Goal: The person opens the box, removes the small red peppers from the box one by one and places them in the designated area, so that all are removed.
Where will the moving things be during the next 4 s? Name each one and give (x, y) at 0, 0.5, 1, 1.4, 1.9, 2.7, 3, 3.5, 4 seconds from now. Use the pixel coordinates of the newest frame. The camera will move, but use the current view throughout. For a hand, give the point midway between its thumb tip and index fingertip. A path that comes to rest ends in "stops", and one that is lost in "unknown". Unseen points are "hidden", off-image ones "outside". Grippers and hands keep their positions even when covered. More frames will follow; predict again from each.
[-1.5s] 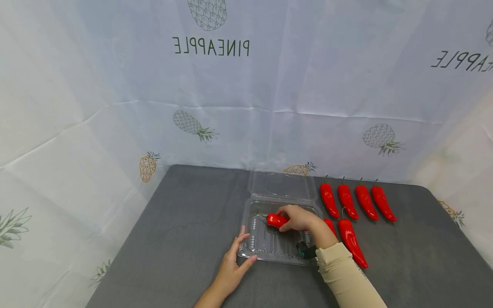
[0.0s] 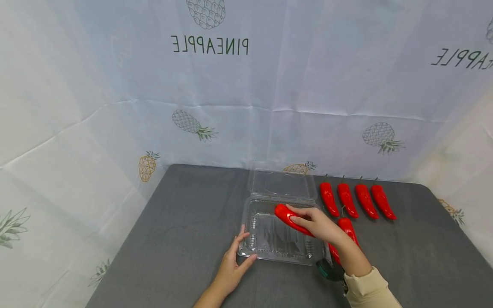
red chili pepper: (293, 220) (318, 221) (339, 220) (352, 223) (371, 230) (373, 237) stops
right hand: (290, 215) (318, 216) (344, 215) (356, 217) (377, 224) (379, 230) (376, 230) (377, 231) (382, 230)

